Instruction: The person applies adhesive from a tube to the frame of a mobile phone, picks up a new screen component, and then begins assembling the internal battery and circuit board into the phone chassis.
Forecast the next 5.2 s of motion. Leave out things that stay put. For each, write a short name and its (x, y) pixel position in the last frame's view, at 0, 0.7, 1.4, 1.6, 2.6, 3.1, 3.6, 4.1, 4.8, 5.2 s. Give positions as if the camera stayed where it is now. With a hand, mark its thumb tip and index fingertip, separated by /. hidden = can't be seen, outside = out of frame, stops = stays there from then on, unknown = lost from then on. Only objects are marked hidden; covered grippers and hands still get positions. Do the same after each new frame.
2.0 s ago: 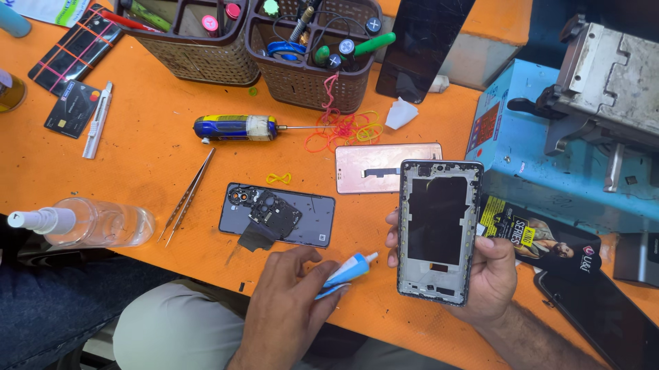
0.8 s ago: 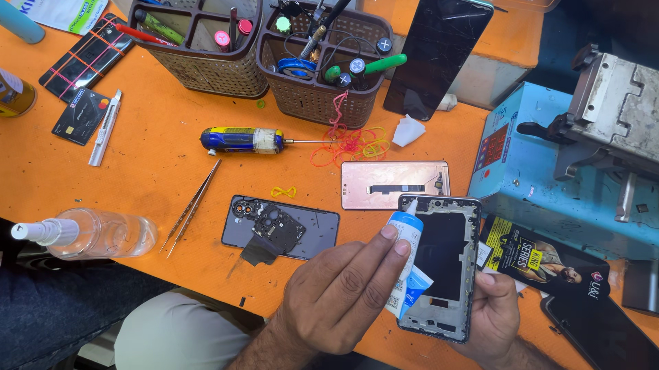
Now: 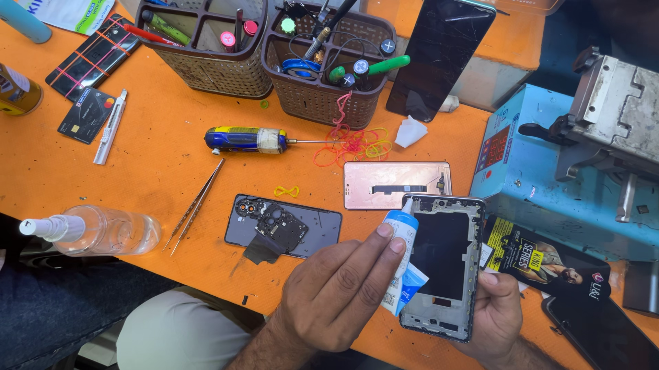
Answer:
blue adhesive tube: (401, 259) (439, 279) (450, 277) (451, 277) (461, 284) (335, 219) (389, 292) (391, 316) stops
open phone chassis frame: (442, 265) (440, 269) (438, 273) (438, 273) (429, 275) (485, 257) (515, 251) (494, 248) (513, 240) (524, 235)
left hand: (390, 260)/(397, 239) (406, 276)/(420, 256) (416, 276)/(433, 253) (418, 279)/(435, 256) (428, 284)/(449, 259) (327, 231)/(305, 212) (381, 300)/(375, 264) (392, 260)/(374, 176) (364, 217)/(367, 154) (362, 222)/(365, 149)
right hand: (487, 274)/(443, 258) (479, 275)/(430, 261) (473, 278)/(428, 266) (474, 278)/(428, 268) (473, 280)/(427, 268) (532, 272)/(453, 217) (569, 269)/(494, 206) (545, 261)/(471, 207) (573, 253)/(491, 201) (586, 247)/(502, 191)

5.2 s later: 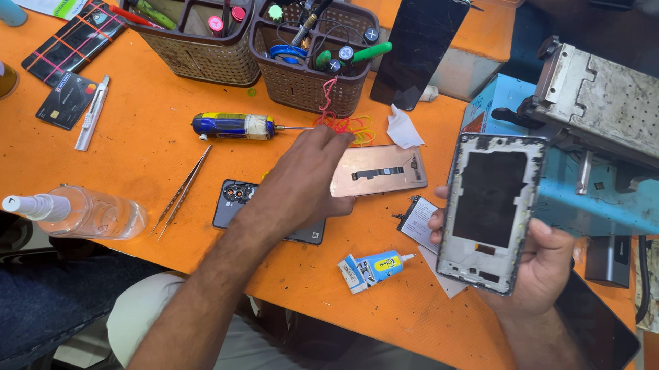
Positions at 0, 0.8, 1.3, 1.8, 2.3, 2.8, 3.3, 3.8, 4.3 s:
open phone chassis frame: (491, 212) (505, 276) (507, 254) (496, 245) (477, 252) (468, 255) (467, 254) (470, 253) (473, 253)
copper-backed replacement screen: (376, 171) (366, 166) (354, 182) (376, 221) (393, 230) (392, 234) (394, 232) (395, 230) (399, 227)
left hand: (344, 207)/(346, 137) (381, 210)/(365, 120) (347, 186)/(364, 148) (371, 206)/(373, 175) (395, 226)/(404, 190) (394, 215)/(392, 205) (389, 230)/(400, 205) (387, 234)/(391, 215) (393, 246)/(396, 227)
right hand: (543, 218)/(472, 174) (547, 275)/(490, 240) (563, 271)/(497, 210) (555, 264)/(483, 194) (533, 254)/(461, 215) (518, 256)/(443, 220) (522, 260)/(451, 220) (525, 260)/(452, 218) (527, 259)/(456, 213)

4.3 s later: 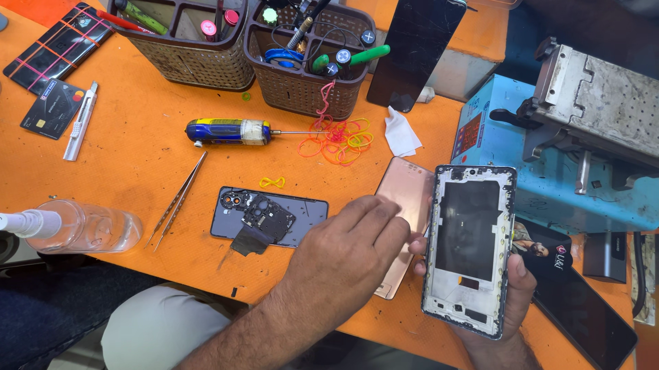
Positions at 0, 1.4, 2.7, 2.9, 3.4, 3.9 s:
open phone chassis frame: (468, 250) (469, 245) (522, 273) (525, 280) (543, 262) (530, 252)
copper-backed replacement screen: (396, 226) (407, 210) (421, 240) (416, 250) (388, 221) (332, 165)
left hand: (391, 246)/(394, 226) (410, 237)/(414, 214) (376, 234)/(403, 240) (375, 266)/(418, 248) (350, 260)/(407, 222) (304, 160)/(294, 97)
right hand: (522, 254)/(451, 210) (522, 252)/(460, 191) (595, 281)/(476, 213) (599, 301)/(463, 232) (608, 298)/(490, 190) (586, 282)/(509, 185)

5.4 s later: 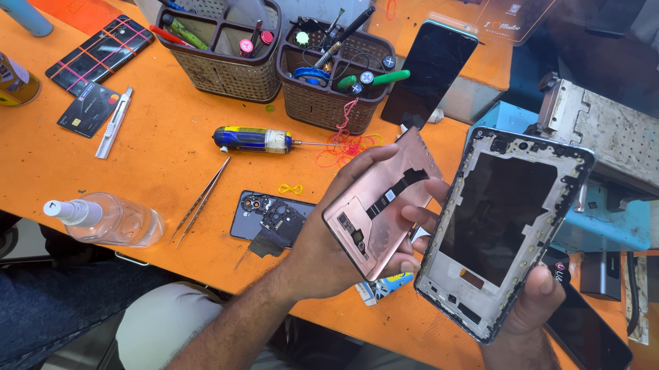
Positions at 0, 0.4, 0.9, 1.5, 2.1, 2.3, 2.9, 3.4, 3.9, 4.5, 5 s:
open phone chassis frame: (504, 233) (519, 229) (538, 227) (544, 230) (555, 234) (533, 229) (505, 224) (503, 228) (503, 229) (502, 229) (483, 245)
copper-backed replacement screen: (383, 205) (332, 186) (383, 203) (397, 198) (394, 197) (394, 196) (418, 225) (430, 236) (430, 236) (427, 237) (389, 220)
left hand: (409, 269)/(394, 153) (354, 189)/(345, 160) (405, 237)/(351, 147) (385, 233)/(381, 155) (370, 218)/(387, 169) (396, 246)/(370, 155) (422, 270)/(406, 192) (432, 287)/(417, 203) (432, 289)/(421, 202) (428, 285)/(420, 203) (397, 274)/(388, 180)
right hand: (540, 275)/(463, 180) (567, 260)/(500, 176) (585, 251)/(530, 184) (590, 261)/(540, 192) (601, 271)/(539, 197) (563, 264)/(517, 186) (524, 258)/(491, 188) (516, 263)/(476, 222) (526, 263)/(480, 222) (529, 258)/(487, 204) (532, 266)/(457, 198)

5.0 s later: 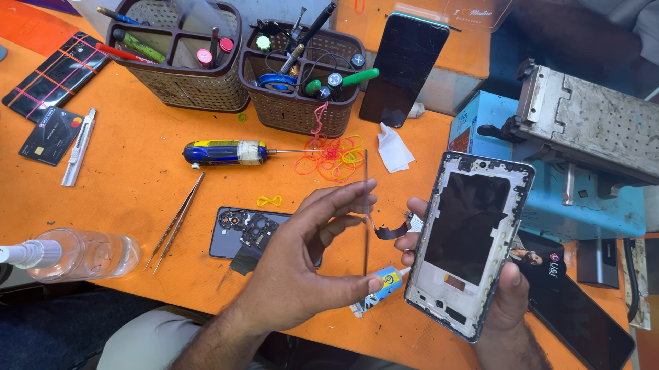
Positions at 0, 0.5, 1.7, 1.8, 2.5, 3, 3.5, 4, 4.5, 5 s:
open phone chassis frame: (468, 245) (478, 248) (509, 234) (512, 233) (506, 239) (480, 247) (468, 247) (470, 279) (504, 290) (501, 300)
copper-backed replacement screen: (367, 228) (351, 227) (343, 208) (340, 208) (342, 208) (325, 201) (336, 217) (274, 210) (347, 201) (367, 207)
left hand: (376, 285)/(364, 185) (367, 283)/(364, 190) (319, 224)/(344, 180) (330, 227)/(362, 199) (329, 225)/(370, 198) (354, 222)/(319, 154) (341, 237)/(320, 165) (256, 245)/(331, 159) (355, 195)/(353, 178) (367, 214)/(369, 162)
right hand: (517, 266)/(441, 195) (535, 261)/(457, 193) (568, 250)/(498, 187) (574, 248)/(501, 187) (558, 251)/(490, 179) (536, 258)/(459, 193) (529, 237)/(440, 194) (503, 253)/(428, 236) (540, 266)/(465, 240) (537, 277)/(466, 254)

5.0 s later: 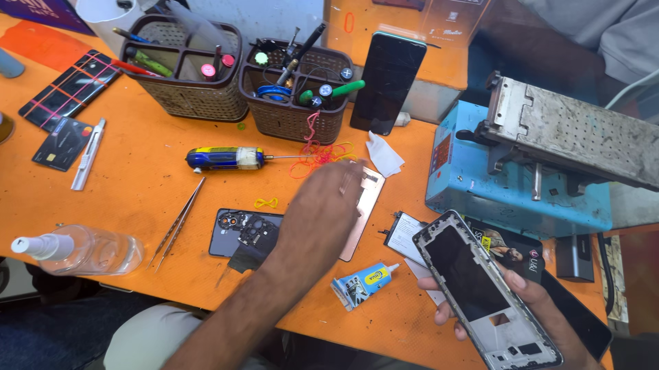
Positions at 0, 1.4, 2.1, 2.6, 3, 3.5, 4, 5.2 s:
open phone chassis frame: (484, 296) (481, 258) (493, 260) (495, 260) (491, 263) (494, 263) (495, 262) (494, 258)
copper-backed replacement screen: (356, 209) (349, 211) (347, 211) (348, 210) (344, 211) (348, 211) (310, 205) (336, 192)
left hand: (357, 216)/(357, 166) (359, 233)/(342, 185) (347, 208)/(352, 200) (346, 216)/(355, 168) (339, 213)/(321, 184) (348, 206)/(334, 192) (290, 190)/(301, 179) (363, 223)/(320, 156)
right hand: (515, 271)/(452, 253) (490, 298)/(491, 209) (509, 296)/(497, 209) (511, 296)/(500, 211) (511, 297)/(498, 212) (513, 303)/(500, 211) (521, 302)/(500, 212) (519, 296)/(497, 213)

